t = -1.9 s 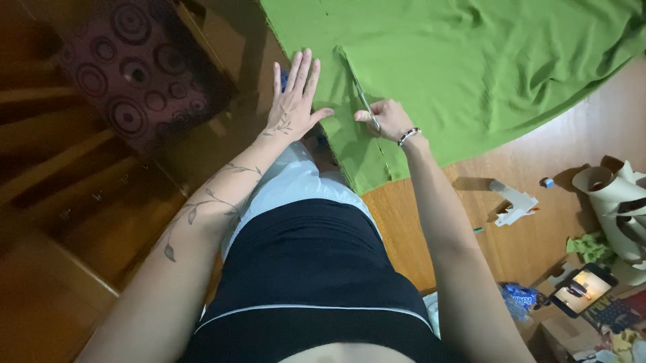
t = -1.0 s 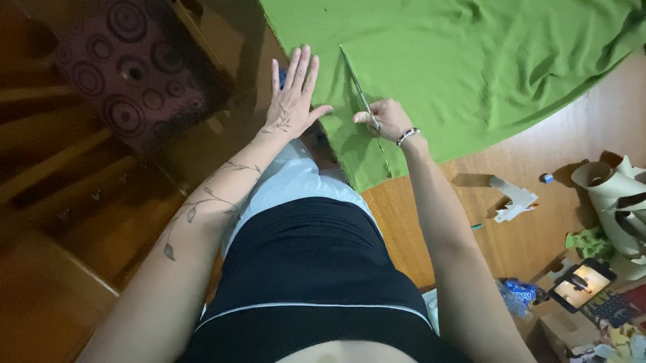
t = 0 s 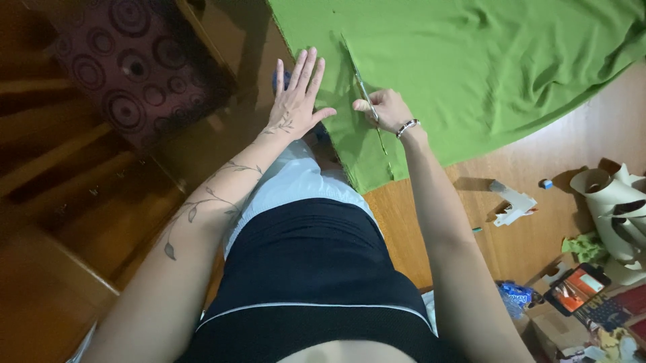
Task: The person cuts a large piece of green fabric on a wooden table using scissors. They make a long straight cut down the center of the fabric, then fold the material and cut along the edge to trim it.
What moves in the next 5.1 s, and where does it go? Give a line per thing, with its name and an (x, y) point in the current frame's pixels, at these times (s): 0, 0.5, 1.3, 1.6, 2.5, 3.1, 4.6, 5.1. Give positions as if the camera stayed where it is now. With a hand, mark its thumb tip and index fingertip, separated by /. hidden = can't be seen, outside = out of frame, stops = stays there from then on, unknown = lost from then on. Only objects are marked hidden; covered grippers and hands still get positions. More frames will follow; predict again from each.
metal scissors: (362, 88) (363, 89) (361, 82) (359, 74) (361, 76) (355, 60) (352, 59) (350, 50)
left hand: (338, 112)/(323, 60) (338, 111)/(323, 60) (336, 103)/(319, 50) (330, 76)/(308, 19) (324, 72)/(305, 18) stops
right hand: (351, 104)/(375, 117) (350, 106)/(377, 115) (350, 98)/(373, 113) (349, 91)/(373, 107) (350, 96)/(373, 109) (346, 77)/(369, 93) (340, 79)/(361, 97) (336, 66)/(358, 88)

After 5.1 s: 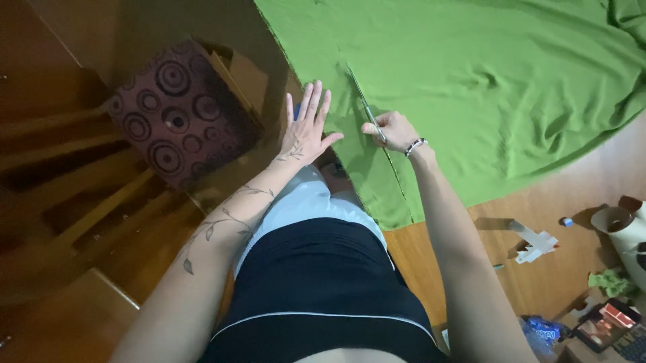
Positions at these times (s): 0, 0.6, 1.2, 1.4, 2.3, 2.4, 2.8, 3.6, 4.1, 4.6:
metal scissors: (368, 112) (366, 109) (368, 113) (368, 113) (366, 106) (363, 102) (360, 95) (361, 97) (360, 95) (357, 88)
left hand: (346, 135)/(330, 92) (346, 135)/(330, 92) (346, 134)/(329, 89) (344, 112)/(322, 67) (338, 102)/(317, 53) stops
right hand: (356, 127)/(376, 143) (356, 125)/(377, 140) (357, 130)/(375, 142) (357, 129)/(375, 143) (359, 121)/(378, 134) (356, 117)/(373, 131) (353, 109)/(370, 124) (350, 114)/(373, 126) (350, 109)/(371, 124) (347, 100)/(369, 116)

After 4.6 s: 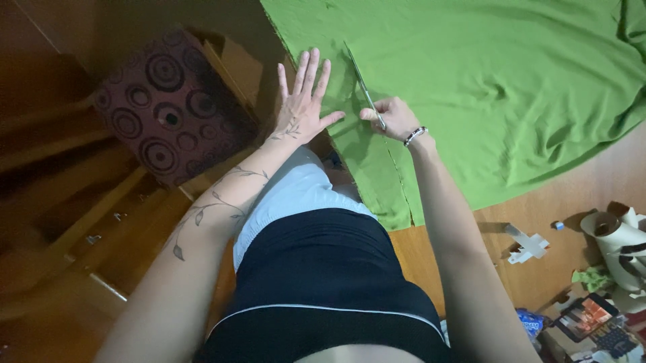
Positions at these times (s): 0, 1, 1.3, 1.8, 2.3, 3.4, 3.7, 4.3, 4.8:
metal scissors: (368, 99) (368, 101) (367, 98) (362, 85) (361, 86) (353, 68) stops
left hand: (347, 114)/(328, 60) (347, 114)/(327, 61) (346, 115)/(328, 61) (344, 114)/(328, 61) (345, 115)/(327, 61) (344, 115)/(325, 62) (345, 115)/(325, 62) (343, 116)/(328, 63) (341, 91)/(316, 42)
right hand: (359, 112)/(379, 126) (357, 117)/(378, 128) (357, 112)/(375, 124) (350, 98)/(371, 113) (350, 102)/(371, 115) (339, 80)/(361, 97) (340, 83)/(365, 96) (339, 86)/(361, 104) (344, 85)/(364, 101)

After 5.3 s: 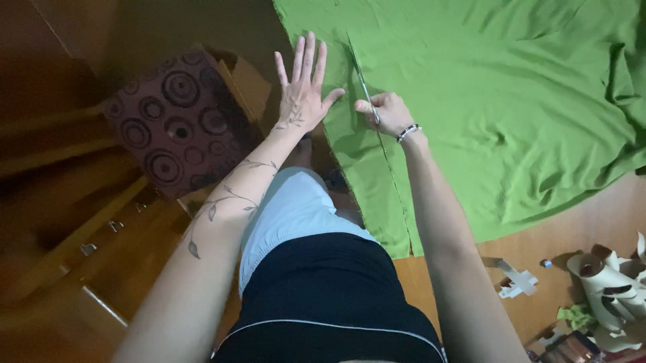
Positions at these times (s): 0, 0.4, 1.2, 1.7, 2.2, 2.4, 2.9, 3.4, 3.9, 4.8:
metal scissors: (365, 91) (363, 89) (367, 93) (362, 76) (358, 69) (358, 71) (358, 74) (358, 74) (352, 53) (354, 54)
left hand: (347, 91)/(322, 43) (347, 89)/(323, 42) (347, 88)/(323, 42) (347, 90)/(323, 43) (345, 89)/(323, 44) (345, 89)/(323, 43) (346, 90)/(323, 43) (340, 66)/(315, 22) (335, 40)/outside (336, 39)/outside
right hand: (352, 104)/(373, 120) (351, 102)/(374, 117) (355, 107)/(374, 122) (351, 91)/(370, 109) (344, 85)/(368, 102) (345, 88)/(368, 103) (344, 91)/(364, 107) (348, 88)/(363, 106) (337, 62)/(357, 84) (337, 70)/(362, 87)

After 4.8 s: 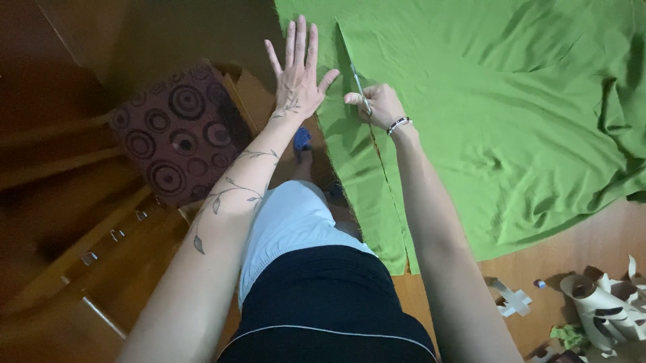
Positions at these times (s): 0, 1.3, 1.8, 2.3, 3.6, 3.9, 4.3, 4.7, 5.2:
metal scissors: (358, 82) (351, 61) (353, 64) (352, 61) (347, 46) (348, 47) (345, 38) (340, 20) (341, 26)
left hand: (342, 68)/(313, 26) (341, 66)/(313, 25) (341, 67)/(313, 25) (334, 23)/outside (330, 18)/outside stops
right hand: (342, 97)/(366, 112) (338, 72)/(361, 95) (337, 78)/(360, 95) (336, 70)/(357, 92) (331, 59)/(353, 82) (332, 59)/(354, 83) (332, 47)/(352, 75) (322, 28)/(347, 56) (327, 39)/(349, 60)

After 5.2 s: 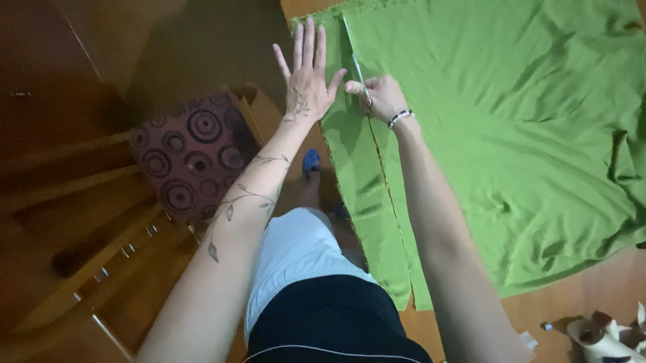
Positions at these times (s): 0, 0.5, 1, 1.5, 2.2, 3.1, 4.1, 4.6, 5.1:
metal scissors: (359, 75) (358, 72) (356, 60) (355, 59) (482, 215) (457, 324) (464, 312) (460, 327) (460, 327)
green fabric strip: (357, 182) (357, 182) (357, 182) (357, 182) (357, 182) (357, 182) (357, 182) (360, 172) (350, 170)
left hand: (348, 67)/(320, 28) (349, 70)/(327, 27) (347, 70)/(326, 31) (348, 70)/(326, 28) (351, 93)/(338, 51) (391, 259)/(404, 238) (359, 83)/(361, 68) (328, 35)/outside (331, 34)/(322, 25)
right hand: (345, 87)/(365, 104) (355, 95)/(358, 108) (348, 80)/(352, 96) (351, 84)/(355, 96) (459, 224)/(462, 228) (434, 317)/(439, 327) (445, 315)/(449, 319) (426, 172)/(428, 169) (414, 307)/(416, 318)

